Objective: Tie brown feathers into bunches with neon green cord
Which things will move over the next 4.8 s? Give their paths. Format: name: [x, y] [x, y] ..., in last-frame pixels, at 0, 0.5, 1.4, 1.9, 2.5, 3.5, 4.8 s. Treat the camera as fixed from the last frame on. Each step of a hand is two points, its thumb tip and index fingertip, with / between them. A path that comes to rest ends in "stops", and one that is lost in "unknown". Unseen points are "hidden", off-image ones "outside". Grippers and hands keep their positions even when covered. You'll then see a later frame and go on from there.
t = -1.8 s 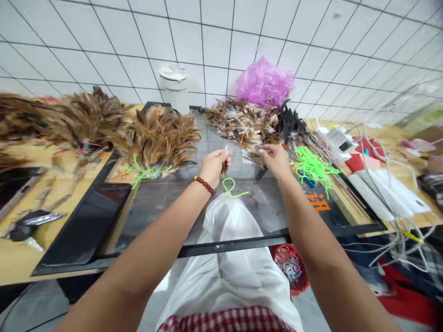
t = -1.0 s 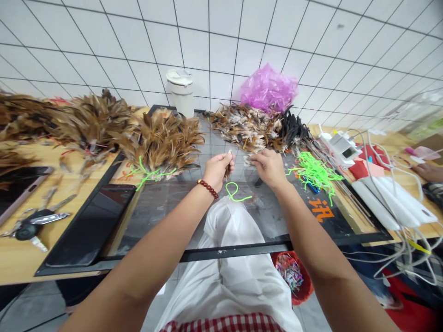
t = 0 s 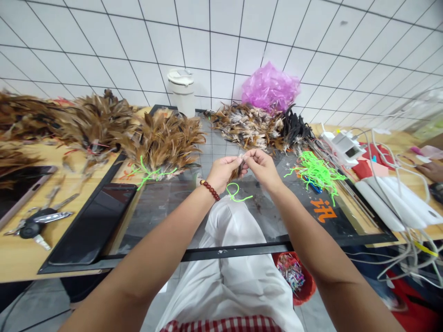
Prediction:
left hand: [247, 158]/[245, 163] [236, 155]/[237, 159] [241, 152]/[240, 158] [240, 154]/[239, 161] [247, 160]/[246, 166] [238, 154]/[238, 159] [242, 152]/[240, 156]
right hand: [243, 156]/[245, 159] [261, 157]/[257, 155] [237, 162]/[242, 170] [243, 158]/[244, 159] [252, 155]/[251, 158] [254, 165]/[254, 162] [238, 158]/[241, 170]

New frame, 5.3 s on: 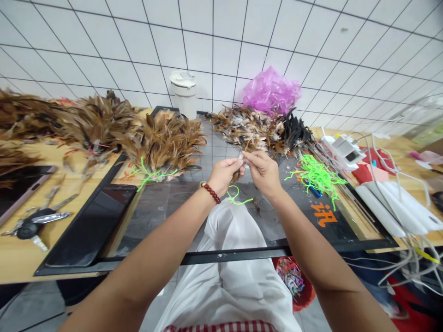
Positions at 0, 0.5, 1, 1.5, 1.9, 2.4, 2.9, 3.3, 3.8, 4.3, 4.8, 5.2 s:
small bunch of brown feathers: [237, 170] [236, 172] [238, 172] [240, 177] [240, 174] [238, 172] [221, 167] [224, 168] [222, 166] [223, 167] [226, 167] [231, 170]
single neon green cord: [236, 196] [236, 196] [236, 196] [236, 196] [236, 196] [236, 196] [230, 195] [240, 197] [253, 200] [252, 177] [238, 182] [238, 182]
left hand: [247, 159]/[244, 166] [245, 159]/[242, 167] [249, 161]/[245, 169] [252, 168]/[247, 176] [246, 168]/[244, 178] [245, 164]/[244, 177] [223, 151]/[223, 156] [225, 151]/[227, 159] [226, 150]/[227, 156] [227, 152]/[227, 157] [230, 152]/[231, 160] [238, 157]/[239, 164]
right hand: [248, 161]/[239, 153] [246, 163]/[237, 154] [248, 162]/[242, 150] [247, 162]/[246, 167] [244, 162]/[243, 168] [242, 162]/[240, 166] [229, 197]/[236, 193] [242, 191]/[230, 188] [246, 191]/[231, 193] [248, 161]/[247, 158] [242, 151]/[244, 158] [238, 155]/[238, 159]

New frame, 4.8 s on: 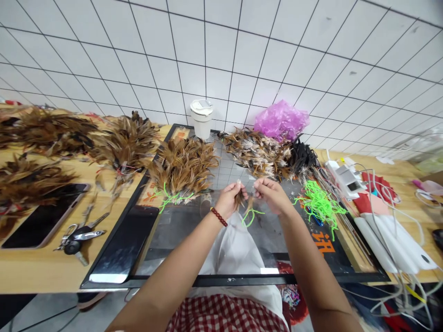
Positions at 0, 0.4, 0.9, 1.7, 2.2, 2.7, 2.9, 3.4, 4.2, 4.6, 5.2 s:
left hand: [244, 183]/[243, 188] [250, 188]/[250, 192] [250, 188]/[248, 194] [243, 183]/[243, 187] [245, 184]/[244, 187] [251, 188]/[250, 190] [241, 182]/[241, 185] [238, 180]/[238, 183] [244, 183]/[243, 186] [249, 188]/[248, 189] [250, 189]/[250, 191]
right hand: [254, 184]/[255, 188] [250, 187]/[250, 188] [252, 191]/[246, 182] [255, 188]/[256, 192] [255, 188]/[256, 192] [250, 189]/[249, 192] [247, 193]/[246, 196] [261, 186]/[260, 189] [247, 197]/[249, 199] [257, 185]/[254, 182] [265, 183]/[264, 185]

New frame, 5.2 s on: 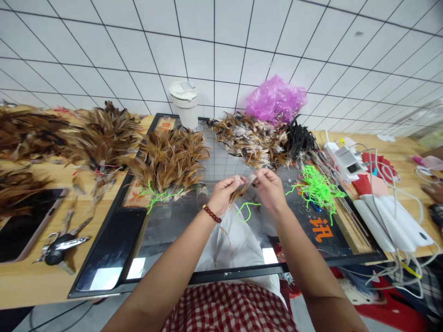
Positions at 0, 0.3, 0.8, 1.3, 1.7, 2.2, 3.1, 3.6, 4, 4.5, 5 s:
left hand: [242, 181]/[243, 183] [237, 178]/[239, 181] [247, 186]/[248, 187] [247, 186]/[248, 191] [249, 186]/[251, 191] [244, 182]/[244, 189] [234, 174]/[235, 179] [242, 180]/[244, 180] [243, 180]/[243, 186] [246, 183]/[246, 189] [249, 187]/[247, 193]
right hand: [259, 174]/[258, 175] [272, 174]/[271, 178] [245, 183]/[245, 183] [247, 182]/[241, 177] [244, 182]/[246, 185] [250, 184]/[239, 177] [247, 181]/[246, 186] [239, 185]/[246, 193] [243, 183]/[244, 179] [250, 177]/[246, 172] [247, 184]/[244, 186]

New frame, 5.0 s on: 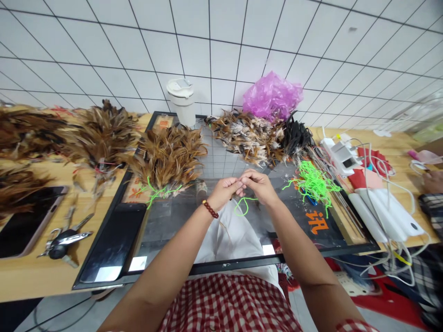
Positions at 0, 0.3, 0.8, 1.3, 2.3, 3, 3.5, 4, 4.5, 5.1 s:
small bunch of brown feathers: [239, 187] [239, 187] [233, 185] [227, 184] [226, 185] [228, 185] [233, 187] [229, 180] stops
blue-handled thread snips: [311, 201] [311, 201] [310, 201] [309, 202] [300, 228] [291, 185] [252, 176] [252, 173] [244, 176] [255, 173]
left hand: [245, 182]/[244, 188] [246, 181]/[244, 188] [240, 175]/[238, 184] [232, 170]/[231, 178] [231, 170]/[230, 178] [233, 172]/[232, 180] [239, 176]/[238, 186] [234, 173]/[235, 183] [236, 176]/[236, 184] [237, 177]/[237, 185]
right hand: [243, 179]/[241, 181] [241, 176]/[242, 182] [277, 185]/[277, 183] [304, 209]/[300, 212] [329, 187]/[342, 195] [284, 193]/[288, 190] [248, 180]/[255, 164] [254, 177]/[253, 170] [246, 180]/[244, 175] [254, 174]/[253, 172]

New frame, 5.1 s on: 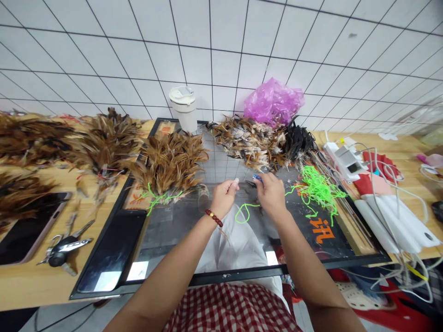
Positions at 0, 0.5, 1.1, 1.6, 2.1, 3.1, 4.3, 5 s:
blue-handled thread snips: [257, 178] [246, 183] [251, 181] [256, 178] [254, 183] [246, 185] [250, 179] [257, 180]
right hand: [255, 180]/[255, 178] [245, 187]/[246, 183] [251, 183]/[252, 182] [253, 181]/[253, 181] [251, 185]/[249, 186] [246, 189]/[245, 186] [247, 184]/[247, 184] [253, 183]/[253, 184]

